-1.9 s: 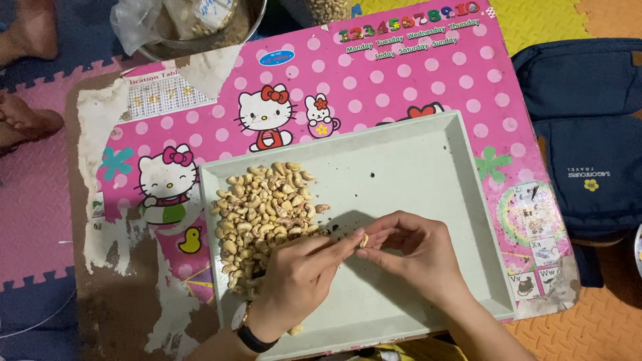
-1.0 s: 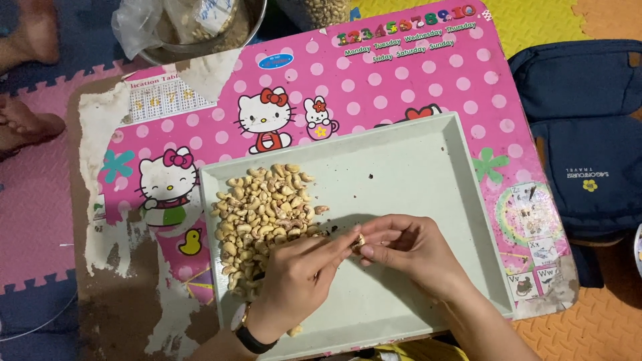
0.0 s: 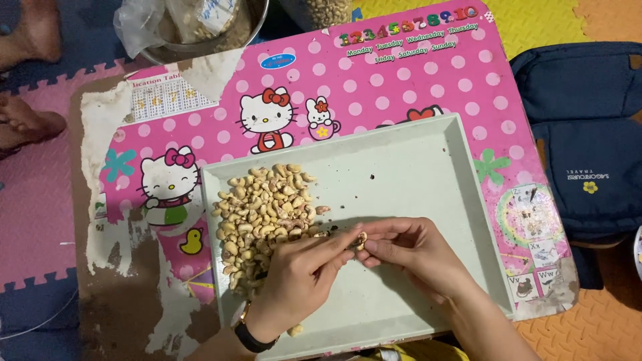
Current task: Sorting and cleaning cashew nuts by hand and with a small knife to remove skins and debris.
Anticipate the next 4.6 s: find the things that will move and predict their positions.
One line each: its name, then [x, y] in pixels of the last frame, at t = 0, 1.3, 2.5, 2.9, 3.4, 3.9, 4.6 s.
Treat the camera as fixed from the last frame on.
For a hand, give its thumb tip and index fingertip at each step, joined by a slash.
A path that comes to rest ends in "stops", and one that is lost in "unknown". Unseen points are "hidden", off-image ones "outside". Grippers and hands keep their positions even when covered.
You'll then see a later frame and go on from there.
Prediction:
small black-handled knife: [261, 276] [341, 245] [203, 219] [312, 245] hidden hidden [246, 269]
cashew nut with dark spots: [361, 240] [364, 227] [422, 150] stops
left hand: [345, 255]/[361, 226] [337, 255]/[340, 237] [296, 197]/[301, 182] [349, 238]/[349, 219] [329, 246]/[339, 200] [327, 243]/[344, 211] [325, 243]/[347, 218]
right hand: [369, 248]/[358, 233] [378, 241]/[366, 224] [369, 243]/[363, 236] [364, 227]/[351, 212] [368, 218]/[347, 208] [360, 222]/[346, 214] [359, 235]/[350, 226]

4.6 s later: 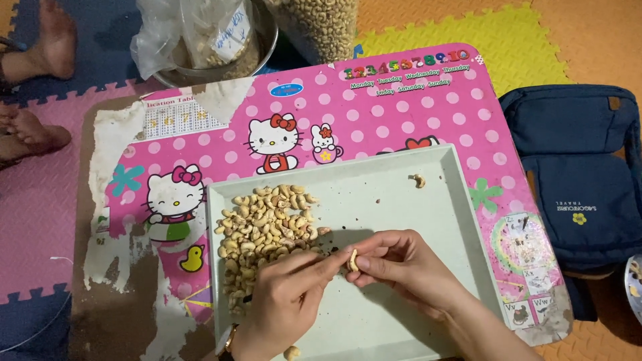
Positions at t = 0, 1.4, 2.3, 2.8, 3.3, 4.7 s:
small black-handled knife: [248, 298] [244, 292] [244, 297] [336, 262] [249, 298] [250, 297]
left hand: [327, 273]/[350, 248] [326, 275]/[350, 253] [324, 278]/[350, 257] [325, 272]/[332, 254] [335, 276]/[350, 248] [328, 273]/[349, 246]

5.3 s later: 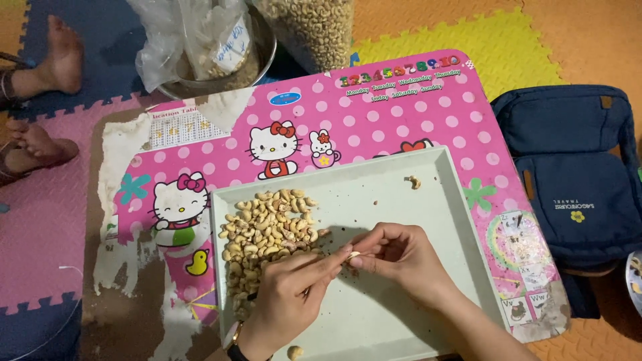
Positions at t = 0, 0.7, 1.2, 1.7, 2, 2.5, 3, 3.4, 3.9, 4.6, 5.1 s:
small black-handled knife: [252, 297] [339, 255] hidden hidden hidden hidden hidden [248, 294] stops
left hand: [330, 274]/[351, 246] [333, 268]/[335, 253] [335, 270]/[346, 246] [330, 266]/[346, 245] [325, 266]/[344, 244] [326, 267]/[347, 245] [322, 272]/[343, 245] [327, 271]/[345, 246] stops
right hand: [355, 264]/[359, 258] [362, 256]/[353, 244] [358, 263]/[356, 249] [353, 262]/[353, 252] [354, 263]/[353, 253] [354, 264]/[353, 253] [354, 266]/[352, 251] [355, 266]/[353, 253] [356, 265]/[354, 250] [354, 265]/[353, 251] [356, 263]/[356, 255]

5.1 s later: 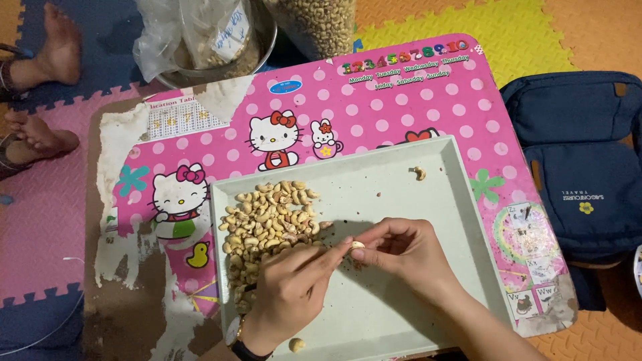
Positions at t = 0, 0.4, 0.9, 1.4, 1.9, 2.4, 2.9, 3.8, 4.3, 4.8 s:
small black-handled knife: [250, 288] [250, 288] [246, 289] [249, 287] [249, 289] [284, 264] [312, 243] [288, 261] [303, 253] [306, 249]
curved cashew nut: [357, 245] [355, 247] [356, 247] [353, 246] [360, 237] [421, 179] [421, 179] [415, 185] stops
pale cashew nut: hidden hidden hidden hidden hidden hidden hidden hidden [349, 223] [364, 220]
left hand: [326, 262]/[351, 239] [329, 261]/[347, 239] [325, 261]/[349, 240] [331, 261]/[348, 238] [327, 256]/[342, 231] [353, 269]/[347, 272] [374, 276]/[364, 282] [348, 308]/[337, 311] [362, 301]/[349, 309] [361, 292]/[347, 306]
right hand: [357, 257]/[358, 249] [357, 257]/[358, 247] [357, 257]/[361, 251] [357, 258]/[355, 246] [359, 250]/[370, 246] [424, 182]/[433, 179] [434, 180]/[421, 166] [310, 220]/[295, 209] [354, 231]/[348, 217] [369, 229]/[360, 214]

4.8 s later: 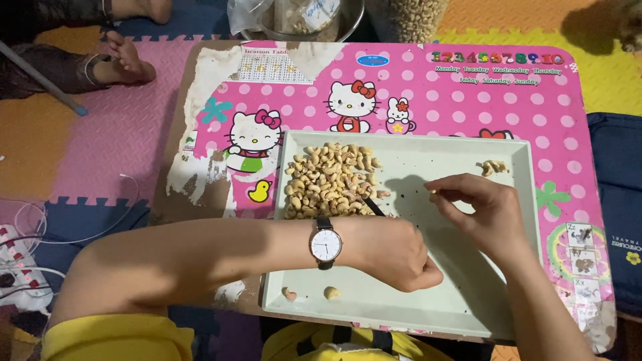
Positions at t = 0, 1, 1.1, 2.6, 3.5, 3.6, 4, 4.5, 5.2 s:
left hand: [419, 258]/[406, 265] [423, 265]/[414, 267] stops

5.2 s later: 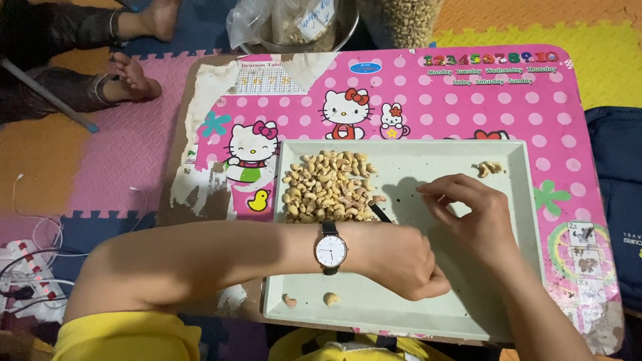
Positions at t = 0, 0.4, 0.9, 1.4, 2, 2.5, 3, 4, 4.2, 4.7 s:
small black-handled knife: [379, 213] [378, 214] [380, 215] [379, 216] [379, 218] [380, 220] [380, 220] [393, 219] [395, 211] [330, 201]
pale cashew nut: [424, 194] [426, 195] [426, 194] [423, 195] [428, 192] [430, 193] [431, 193] [415, 211] [422, 205] [502, 159]
left hand: [426, 267]/[416, 270] [425, 270]/[416, 272] [426, 269]/[417, 271] [426, 269]/[416, 273] [427, 271]/[416, 275] [427, 274]/[416, 278] [426, 273]/[416, 277] [384, 230]/[404, 203] [381, 229]/[392, 201] [348, 200]/[351, 178]
right hand: [429, 203]/[420, 191] [425, 203]/[424, 190] [428, 202]/[426, 188] [427, 206]/[421, 191] [430, 202]/[424, 188] [433, 203]/[424, 186] [432, 204]/[425, 189] [409, 232]/[406, 216] [412, 229]/[411, 207] [489, 173]/[485, 148]

